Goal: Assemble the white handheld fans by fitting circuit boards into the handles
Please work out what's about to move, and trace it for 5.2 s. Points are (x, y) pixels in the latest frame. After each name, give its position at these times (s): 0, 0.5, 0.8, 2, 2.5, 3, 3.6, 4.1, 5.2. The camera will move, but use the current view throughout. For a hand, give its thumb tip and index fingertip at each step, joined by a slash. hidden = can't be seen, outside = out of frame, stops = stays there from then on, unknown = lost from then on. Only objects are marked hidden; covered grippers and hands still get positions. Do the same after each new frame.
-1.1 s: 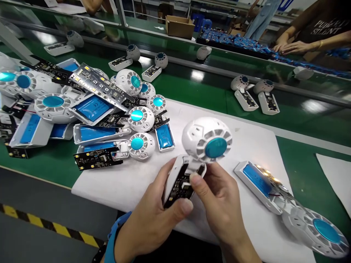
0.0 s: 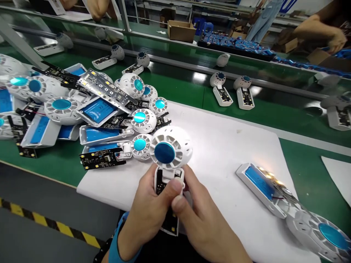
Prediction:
white handheld fan with circuit board: (169, 175) (208, 160) (271, 105) (253, 92) stops
white handheld fan with glowing LED board: (290, 208) (290, 208) (290, 208) (180, 163) (181, 161) (180, 162) (176, 161) (176, 160) (202, 186)
left hand: (182, 173)/(180, 166) (170, 171)/(173, 158) (194, 184)/(190, 177) (174, 177)/(164, 149) (170, 169)/(170, 148) (172, 162)/(178, 155) (167, 168)/(180, 155) (167, 168)/(177, 154) (178, 219)/(187, 164)
right hand: (170, 193)/(166, 160) (208, 198)/(190, 185) (275, 115)/(267, 122) (220, 214)/(200, 204) (196, 158)/(198, 171) (191, 162)/(193, 174) (185, 171)/(186, 179) (172, 184)/(171, 185) (179, 238)/(168, 195)

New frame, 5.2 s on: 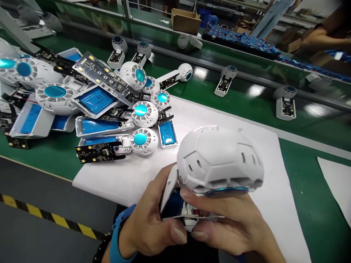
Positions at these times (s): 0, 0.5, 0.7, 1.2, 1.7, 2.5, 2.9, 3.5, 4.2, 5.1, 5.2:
white handheld fan with glowing LED board: hidden hidden hidden hidden (200, 174) (214, 165) (163, 176) (231, 111) (228, 82) stops
white handheld fan with circuit board: (165, 119) (165, 119) (165, 119) (165, 119) (165, 119) (165, 119) (165, 119) (165, 119) (174, 110) (199, 153) (196, 155)
left hand: (183, 217)/(191, 160) (176, 204)/(189, 157) (174, 201)/(186, 155) (188, 210)/(188, 156) (180, 185)/(183, 153) (201, 199)/(200, 179) (175, 169)/(173, 173) (178, 174)/(178, 160) (164, 164)/(168, 155) (180, 162)/(188, 147) (175, 158)/(187, 149)
right hand: (183, 236)/(175, 193) (189, 215)/(183, 191) (187, 207)/(178, 193) (185, 204)/(173, 206) (184, 179)/(182, 176) (196, 162)/(187, 158) (170, 190)/(163, 160) (231, 131)/(221, 136) (185, 133)/(193, 115) (206, 157)/(205, 168) (201, 157)/(200, 170)

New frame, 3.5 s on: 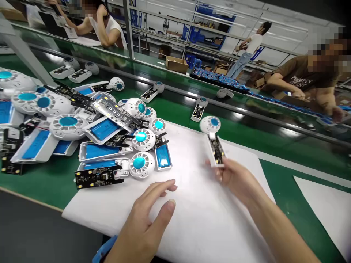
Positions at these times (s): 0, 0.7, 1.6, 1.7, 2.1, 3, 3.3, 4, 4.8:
white handheld fan with glowing LED board: (214, 140) (126, 93) stops
white handheld fan with circuit board: (161, 144) (170, 139) (188, 177) (185, 177) (183, 175) (206, 203) (195, 195) (195, 192) (203, 193)
left hand: (174, 198)/(174, 183) (161, 187)/(164, 178) (175, 184)/(183, 170) (172, 181)/(181, 172) (168, 180)/(176, 172) (187, 226)/(194, 189) (180, 217)/(189, 182) (180, 206)/(186, 177) (197, 224)/(194, 202)
right hand: (218, 155)/(210, 159) (179, 157)/(186, 139) (197, 180)/(197, 191) (193, 180)/(193, 193) (190, 185)/(191, 198) (189, 233)/(181, 236) (186, 223)/(183, 220) (181, 203)/(183, 187) (186, 182)/(184, 178)

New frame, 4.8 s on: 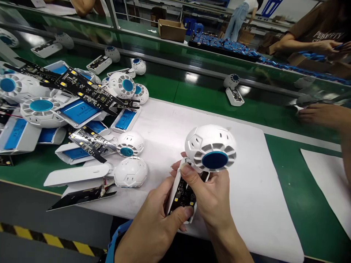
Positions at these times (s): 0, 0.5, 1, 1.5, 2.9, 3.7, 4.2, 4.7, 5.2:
white handheld fan with circuit board: (197, 172) (163, 186) (167, 178) (229, 97) stops
white handheld fan with circuit board: (103, 179) (103, 179) (103, 179) (103, 179) (164, 167) (161, 160) (169, 176) (158, 170) (162, 167)
left hand: (193, 201)/(191, 180) (178, 175)/(176, 166) unknown
right hand: (179, 162)/(179, 157) (170, 196)/(159, 167) (191, 212)/(175, 186) (217, 119)/(221, 114) (177, 167)/(182, 174) (178, 167)/(181, 178) (168, 224)/(145, 202) (180, 200)/(171, 188) (169, 200)/(160, 188)

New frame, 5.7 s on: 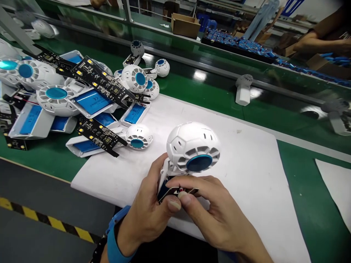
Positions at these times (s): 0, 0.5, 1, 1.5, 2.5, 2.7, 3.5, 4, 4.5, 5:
white handheld fan with circuit board: (184, 167) (186, 165) (188, 167) (191, 169) (201, 163) (196, 162) (159, 168) (218, 87) stops
white handheld fan with circuit board: (111, 140) (111, 140) (111, 140) (111, 140) (111, 140) (111, 140) (111, 140) (111, 140) (153, 171) (198, 187)
left hand: (177, 199)/(175, 152) (176, 199)/(173, 152) (186, 206)/(178, 153) (182, 205)/(178, 156) (197, 206)/(193, 176) (193, 201)/(189, 167) (159, 168)/(162, 155) (84, 146)/(65, 125) (140, 170)/(130, 145) (194, 206)/(196, 178)
right hand: (177, 196)/(159, 193) (180, 198)/(164, 193) (183, 197)/(174, 185) (184, 200)/(171, 194) (185, 162)/(183, 161) (186, 161)/(181, 157) (168, 210)/(154, 186) (195, 120)/(196, 113) (165, 142)/(168, 127) (196, 138)/(197, 125)

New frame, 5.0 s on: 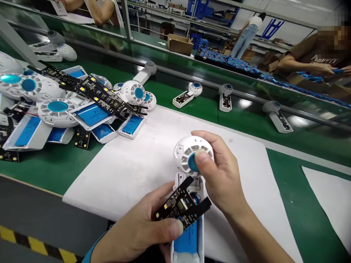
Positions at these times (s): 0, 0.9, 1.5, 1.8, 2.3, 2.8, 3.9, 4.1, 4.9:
white handheld fan with circuit board: (190, 197) (175, 164) (167, 159) (174, 177) (170, 170) (179, 172) (174, 185) (165, 187) (146, 173)
left hand: (189, 216)/(191, 188) (164, 163)/(180, 163) (152, 181)/(170, 155) (152, 205)/(171, 168) (155, 194)/(171, 160) (163, 181)/(173, 157) (176, 182)/(177, 175) (175, 177)/(172, 177) (162, 160)/(158, 168)
right hand: (190, 150)/(191, 137) (184, 161)/(183, 172) (177, 182)/(172, 184) (173, 216)/(153, 203) (172, 193)/(169, 196) (171, 181)/(167, 180) (175, 201)/(161, 170) (165, 198)/(156, 169) (154, 213)/(161, 172)

